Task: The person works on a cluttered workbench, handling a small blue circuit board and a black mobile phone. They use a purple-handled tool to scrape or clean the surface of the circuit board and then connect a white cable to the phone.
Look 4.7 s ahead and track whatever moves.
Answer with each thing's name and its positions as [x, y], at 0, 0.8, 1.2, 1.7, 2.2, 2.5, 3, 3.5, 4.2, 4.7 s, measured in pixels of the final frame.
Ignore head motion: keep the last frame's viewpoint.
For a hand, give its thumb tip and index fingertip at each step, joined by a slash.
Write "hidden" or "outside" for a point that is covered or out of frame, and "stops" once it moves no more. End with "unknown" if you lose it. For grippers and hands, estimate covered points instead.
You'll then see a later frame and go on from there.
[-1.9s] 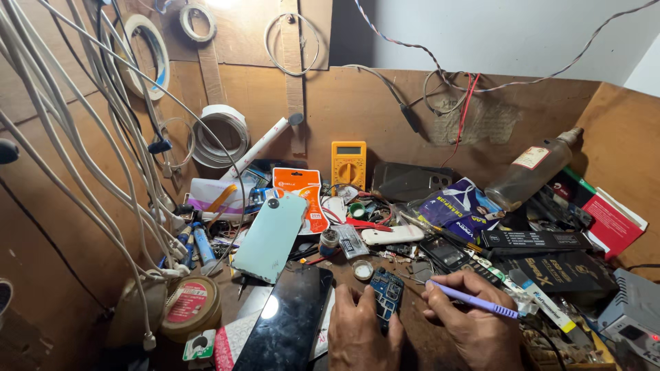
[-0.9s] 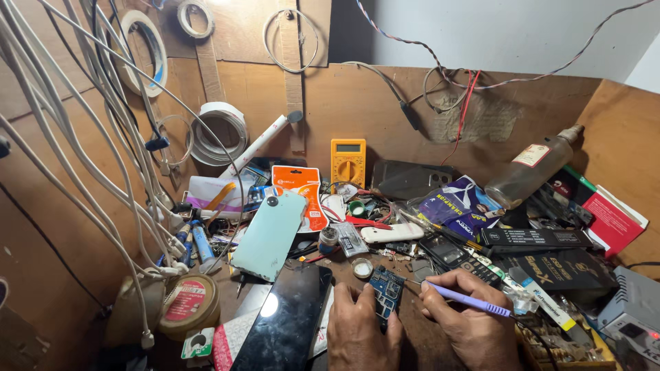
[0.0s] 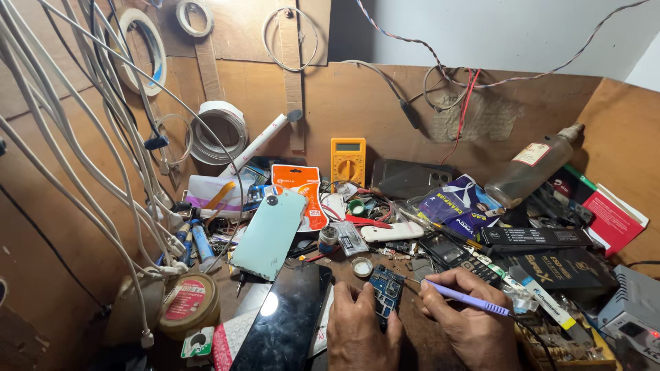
purple-handled soldering tool: [460, 297] [463, 298] [460, 298] [468, 297] [462, 298] [460, 298] [459, 298] [467, 299] [488, 315] [491, 302]
left hand: [392, 320]/[370, 287] [393, 319]/[371, 287] [393, 320]/[372, 287] [392, 320]/[371, 287] [394, 319]/[371, 285] [394, 319]/[372, 287] [394, 319]/[371, 285] [394, 321]/[371, 287] [394, 322]/[370, 284] [396, 309]/[355, 266]
right hand: [423, 284]/[425, 285] [425, 284]/[429, 285] [422, 287]/[426, 287] [428, 282]/[432, 283] [423, 286]/[427, 287] [422, 285]/[426, 287] [422, 286]/[426, 287] [427, 283]/[432, 284] [460, 284]/[448, 273] [469, 284]/[465, 276]

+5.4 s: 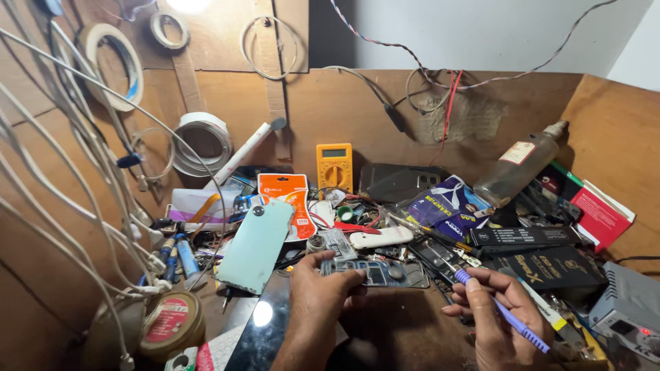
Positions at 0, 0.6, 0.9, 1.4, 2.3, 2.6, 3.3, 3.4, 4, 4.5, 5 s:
small blue circuit board: [373, 273] [376, 267] [375, 265] [383, 265] [385, 265] [384, 265] [385, 265] [384, 265] [388, 271] stops
purple-handled soldering tool: [497, 305] [474, 305] [452, 301] [430, 301] [420, 306] [417, 306] [437, 302] [440, 300] [464, 292] [657, 297] outside
left hand: [359, 268]/[337, 256] [342, 260]/[351, 264] [342, 269]/[344, 273] [344, 269]/[340, 263] [346, 268]/[342, 258] [346, 267]/[341, 258] [342, 268]/[341, 260] [342, 269]/[340, 262] [379, 259]/[369, 251] [481, 286]/[461, 231] [650, 342]/[615, 254]
right hand: [475, 280]/[471, 268] [445, 289]/[441, 278] [421, 286]/[415, 284] [398, 293]/[396, 291] [391, 302]/[389, 289] [388, 303]/[387, 289] [403, 288]/[403, 281] [408, 287]/[408, 278] [437, 271]/[440, 272] [620, 270]/[619, 269] outside

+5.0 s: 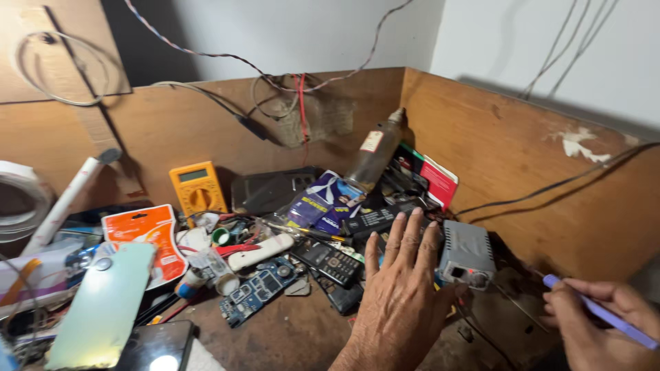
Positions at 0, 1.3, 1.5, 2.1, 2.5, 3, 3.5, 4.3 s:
left hand: [461, 291]/[429, 225] [448, 241]/[432, 225] [418, 245]/[403, 226] outside outside outside outside outside/[111, 364]
right hand: [558, 286]/[563, 289] [459, 251]/[448, 268] [413, 242]/[403, 247] [111, 337]/[136, 305] outside outside outside [206, 360]/[182, 363]

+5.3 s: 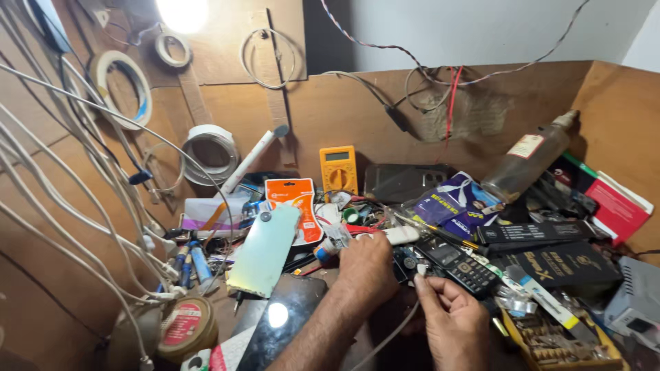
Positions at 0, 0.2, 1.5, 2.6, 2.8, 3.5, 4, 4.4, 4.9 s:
small blue circuit board: [400, 263] [401, 265] [347, 225] [343, 226] [341, 226] [349, 228] [348, 231] [349, 227] [352, 227]
white charging cable: [397, 330] [400, 333] [377, 332] [377, 332] [371, 331] [373, 333] [373, 334] stops
left hand: [392, 272]/[379, 253] [394, 280]/[379, 261] [357, 236]/[350, 224] [350, 234]/[344, 224] [350, 234]/[343, 224] [357, 238]/[349, 226] [359, 241]/[355, 227] [359, 238]/[352, 223] [362, 238]/[356, 221]
right hand: [420, 280]/[414, 283] [420, 278]/[414, 282] [380, 265]/[375, 271] [382, 262]/[373, 270] [384, 262]/[378, 266] [377, 265]/[379, 265] stops

